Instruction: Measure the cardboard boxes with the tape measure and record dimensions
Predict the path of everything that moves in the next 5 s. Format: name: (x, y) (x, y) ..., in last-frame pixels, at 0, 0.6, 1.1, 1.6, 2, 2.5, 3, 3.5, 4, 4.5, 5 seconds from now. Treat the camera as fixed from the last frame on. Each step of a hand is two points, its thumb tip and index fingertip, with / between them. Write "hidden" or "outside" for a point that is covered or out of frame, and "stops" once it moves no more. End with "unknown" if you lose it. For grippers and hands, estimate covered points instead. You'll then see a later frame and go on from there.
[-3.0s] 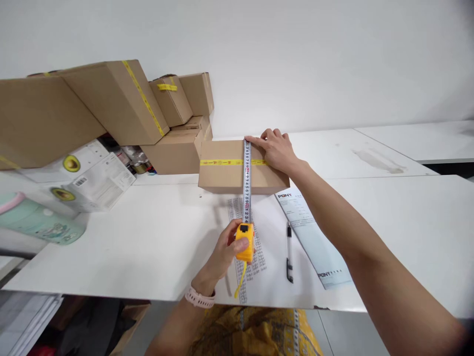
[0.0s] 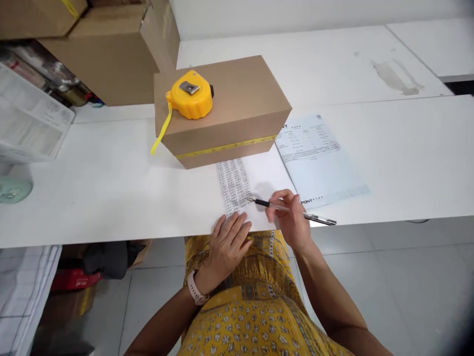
black and clear pen: (293, 211) (282, 219) (288, 214) (287, 215) (286, 214) (287, 214) (289, 214) (290, 205) stops
right hand: (298, 194)/(270, 203) (244, 207)/(250, 206) (246, 208)/(254, 216) (246, 208)/(254, 216) (245, 209)/(254, 217) (246, 206)/(254, 214) (248, 206)/(256, 215) (249, 203)/(255, 207) (249, 205)/(260, 213) stops

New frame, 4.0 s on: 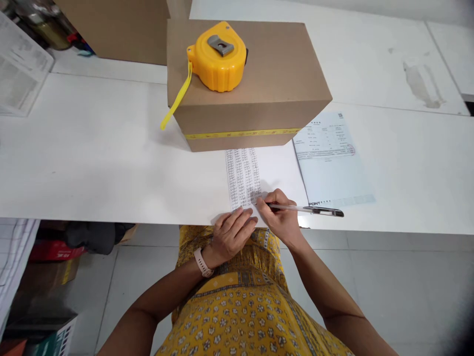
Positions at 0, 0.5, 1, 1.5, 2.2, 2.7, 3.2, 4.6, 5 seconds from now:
yellow tape measure: (220, 57) (220, 57) (220, 57) (220, 57) (220, 57) (220, 57) (220, 57) (101, 24) (115, 34)
black and clear pen: (301, 209) (302, 206) (302, 207) (304, 207) (304, 207) (304, 208) (312, 189) (286, 190) (286, 190)
left hand: (252, 226)/(256, 220) (252, 226)/(256, 221) (253, 226)/(256, 221) (252, 226)/(256, 220) (252, 226)/(256, 221) (252, 226)/(255, 221) (252, 228)/(257, 221) outside/(117, 0) outside/(124, 18)
right hand: (258, 199)/(268, 209) (259, 199)/(269, 210) (259, 200)/(269, 210) (260, 199)/(270, 210) (260, 198)/(270, 209) (260, 198)/(270, 209) (302, 171)/(291, 165) (352, 21)/(346, 51) (315, 49)/(307, 68)

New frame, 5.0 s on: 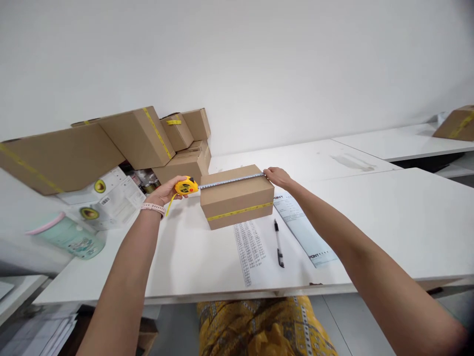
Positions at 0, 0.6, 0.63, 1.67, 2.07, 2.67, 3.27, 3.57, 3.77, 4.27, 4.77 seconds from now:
yellow tape measure: (187, 187) (188, 190) (188, 190) (261, 224) (264, 227) (199, 226) (228, 244) (243, 258) (246, 266) (252, 271) (246, 279)
left hand: (188, 180)/(191, 182) (191, 181)/(194, 186) (191, 181)/(194, 186) (261, 202)/(264, 212) (264, 205)/(268, 213) (198, 217)/(200, 214) (227, 235)/(228, 222) (244, 250)/(246, 239) (246, 257)/(248, 244) (253, 263)/(251, 247) (251, 280)/(251, 256)
right hand: (264, 172)/(266, 178) (257, 172)/(262, 181) (257, 172)/(262, 181) (234, 166)/(242, 170) (234, 165)/(240, 169) (266, 182)/(263, 174) (254, 164)/(246, 164) (254, 167)/(243, 158) (255, 169)/(240, 161) (253, 171)/(238, 165) (253, 166)/(243, 160)

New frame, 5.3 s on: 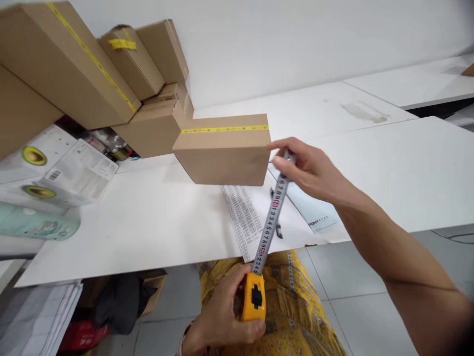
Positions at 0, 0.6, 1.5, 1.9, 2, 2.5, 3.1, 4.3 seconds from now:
yellow tape measure: (253, 298) (234, 247) (223, 120) (237, 108) (237, 106) (236, 116) stops
cardboard box with yellow tape: (224, 149) (224, 149) (235, 137) (244, 127) (244, 127) (243, 132) stops
black and clear pen: (277, 220) (277, 220) (299, 196) (300, 195) (302, 194) (306, 195) (291, 211) (305, 216)
left hand: (264, 329)/(259, 271) (242, 260)/(223, 224) (239, 141)/(220, 110) (249, 126)/(234, 100) (248, 126)/(237, 94) (260, 272)/(263, 233) (262, 254)/(263, 243) (286, 261)/(283, 238)
right hand: (278, 150)/(268, 152) (278, 209)/(278, 199) (294, 203)/(281, 201) (296, 203)/(283, 200) (297, 202)/(284, 199) (308, 206)/(298, 197) (305, 215)/(292, 220) (274, 220)/(283, 227)

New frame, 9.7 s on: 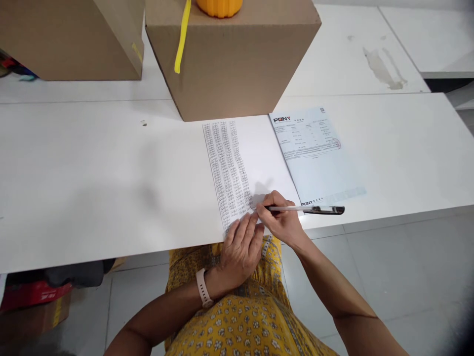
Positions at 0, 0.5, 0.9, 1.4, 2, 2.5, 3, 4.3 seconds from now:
cardboard box with yellow tape: (230, 55) (230, 55) (230, 55) (230, 55) (230, 55) (230, 55) (230, 55) (240, 41)
black and clear pen: (301, 209) (302, 208) (302, 207) (304, 208) (303, 208) (319, 203) (272, 176) (282, 169)
left hand: (260, 241)/(262, 225) (260, 241)/(262, 226) (260, 241)/(262, 225) (260, 242)/(262, 225) (259, 241)/(261, 225) (258, 241)/(262, 225) (217, 141)/(215, 89) (243, 45)/outside
right hand: (257, 205)/(265, 212) (258, 204)/(266, 212) (258, 203)/(268, 211) (259, 203)/(268, 211) (260, 204)/(269, 211) (282, 179)/(282, 178) (292, 159)/(280, 151) (284, 168)/(277, 163)

